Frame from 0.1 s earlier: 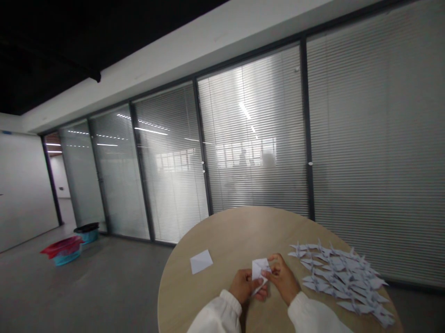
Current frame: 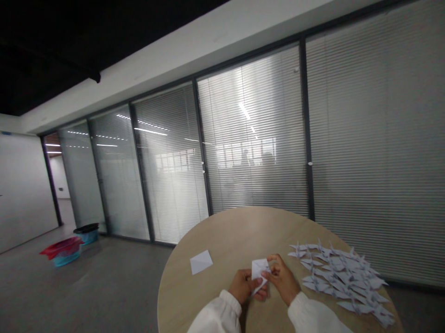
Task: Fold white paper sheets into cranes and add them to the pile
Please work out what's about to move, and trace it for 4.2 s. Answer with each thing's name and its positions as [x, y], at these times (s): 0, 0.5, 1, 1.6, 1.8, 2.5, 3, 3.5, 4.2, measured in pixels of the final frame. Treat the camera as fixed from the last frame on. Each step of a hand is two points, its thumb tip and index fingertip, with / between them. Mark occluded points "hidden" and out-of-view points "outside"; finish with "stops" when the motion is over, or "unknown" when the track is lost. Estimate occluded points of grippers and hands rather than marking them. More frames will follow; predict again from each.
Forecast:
white origami paper with printed text: [260, 272] [263, 277] [260, 274] [260, 278] [261, 278] [263, 281] [262, 280] [263, 280] [264, 285]
left hand: [263, 279]/[266, 282] [266, 285]/[268, 287] [254, 265]/[250, 263] [253, 264]/[250, 263] [253, 263]/[251, 262] [253, 264]/[253, 264] [250, 262]/[253, 264] unknown
right hand: [263, 272]/[268, 262] [262, 274]/[263, 265] [263, 272]/[263, 271] [260, 280]/[262, 278] [260, 280]/[263, 278] [260, 282]/[262, 279] [260, 282]/[261, 279] [260, 282]/[259, 276] [258, 284]/[260, 280]

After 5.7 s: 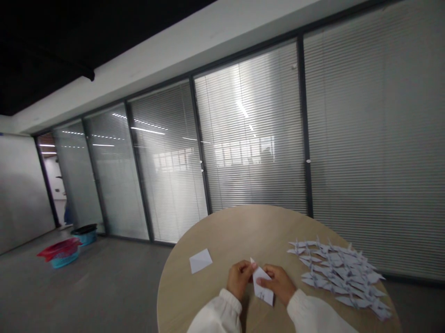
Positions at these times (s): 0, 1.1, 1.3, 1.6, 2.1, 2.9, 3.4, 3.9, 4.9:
white origami paper with printed text: [263, 285] [267, 304] [267, 299] [266, 296] [267, 290] [270, 286] [265, 278] [267, 276] [260, 273]
left hand: [256, 264]/[257, 274] [267, 282]/[260, 291] [267, 282]/[262, 291] [268, 282]/[260, 292] [265, 277]/[261, 294] [265, 276]/[268, 295] [262, 271]/[263, 288] [260, 270]/[262, 286] [256, 264]/[259, 273]
right hand: [257, 282]/[262, 281] [260, 271]/[261, 277] [263, 269]/[263, 275] [264, 266]/[263, 272] [266, 262]/[265, 268] [269, 259]/[268, 264] [264, 266]/[267, 272] [267, 261]/[268, 270] [263, 267]/[263, 265]

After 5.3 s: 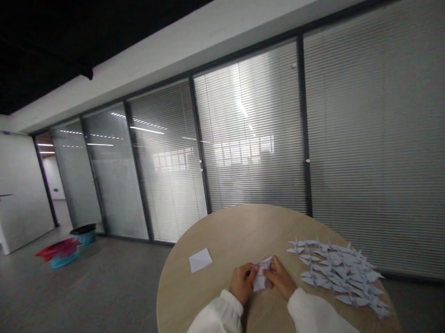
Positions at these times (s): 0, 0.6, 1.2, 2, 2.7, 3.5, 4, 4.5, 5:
white origami paper with printed text: [261, 275] [256, 267] [263, 283] [260, 277] [261, 279] [268, 284] [257, 284] [258, 287] [262, 289]
left hand: [258, 266]/[260, 278] [248, 257]/[254, 269] [257, 266]/[260, 279] [248, 257]/[260, 272] unknown
right hand: [262, 269]/[266, 264] [264, 268]/[259, 262] [263, 266]/[263, 264] [264, 265]/[265, 262] [265, 266]/[267, 264] [263, 266]/[264, 267] [260, 271]/[258, 271] stops

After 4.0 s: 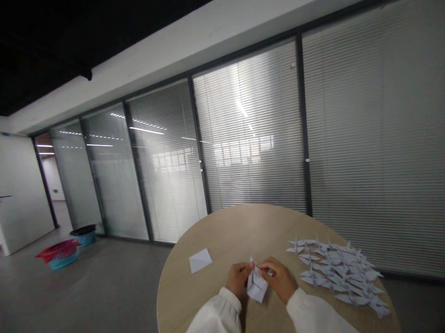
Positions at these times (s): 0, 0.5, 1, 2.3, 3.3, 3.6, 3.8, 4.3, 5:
white origami paper with printed text: [257, 284] [258, 287] [262, 289] [258, 291] [262, 307] [258, 298] [257, 298] [257, 294] [260, 283]
left hand: [254, 263]/[254, 278] [254, 263]/[253, 273] [257, 266]/[253, 274] [255, 265]/[257, 274] [268, 290]/[258, 258] [265, 288]/[258, 259] [262, 289]/[259, 259] [261, 285]/[262, 278] [263, 286]/[262, 277]
right hand: [260, 270]/[258, 271] [261, 272]/[258, 272] [263, 271]/[260, 272] [259, 272]/[259, 272] [260, 272]/[263, 278] [263, 266]/[265, 272] stops

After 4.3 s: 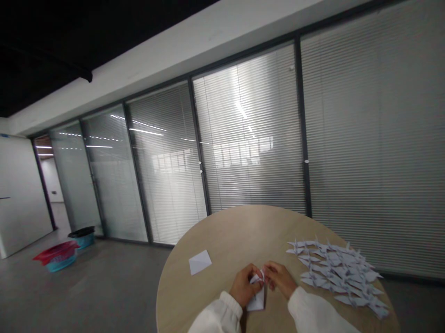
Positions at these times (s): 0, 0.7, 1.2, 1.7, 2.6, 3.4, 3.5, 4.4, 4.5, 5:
white origami paper with printed text: [257, 295] [260, 284] [257, 266] [258, 266] [260, 276] [256, 268] [256, 267] [253, 271] [252, 269] [261, 274]
left hand: [261, 286]/[262, 280] [263, 288]/[262, 279] [249, 258]/[252, 255] [256, 267]/[257, 260] [254, 265]/[257, 271] [248, 259]/[253, 260] [248, 258]/[253, 260] [250, 260]/[247, 267] [249, 259]/[245, 266] [257, 266]/[256, 265]

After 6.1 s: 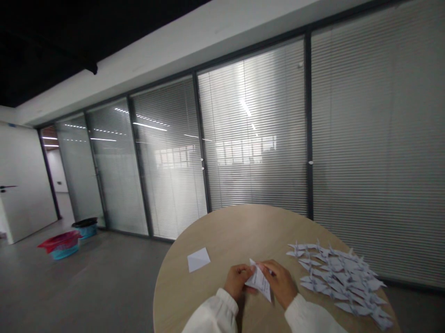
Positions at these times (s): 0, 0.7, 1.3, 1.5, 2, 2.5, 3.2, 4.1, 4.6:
white origami paper with printed text: [259, 280] [253, 271] [255, 260] [255, 260] [255, 261] stops
left hand: [255, 266]/[256, 275] [248, 260]/[250, 265] [252, 265]/[251, 258] [248, 260]/[249, 258] [248, 261]/[249, 257] [247, 260]/[249, 261] [249, 263]/[248, 252] [251, 263]/[247, 255] [247, 260]/[242, 251]
right hand: [262, 265]/[257, 266] [262, 270]/[257, 265] [267, 261]/[263, 262] [267, 261]/[263, 257] [268, 262]/[265, 260] [268, 262]/[266, 262] [267, 262]/[263, 258] [264, 264]/[264, 261] [267, 261]/[268, 260]

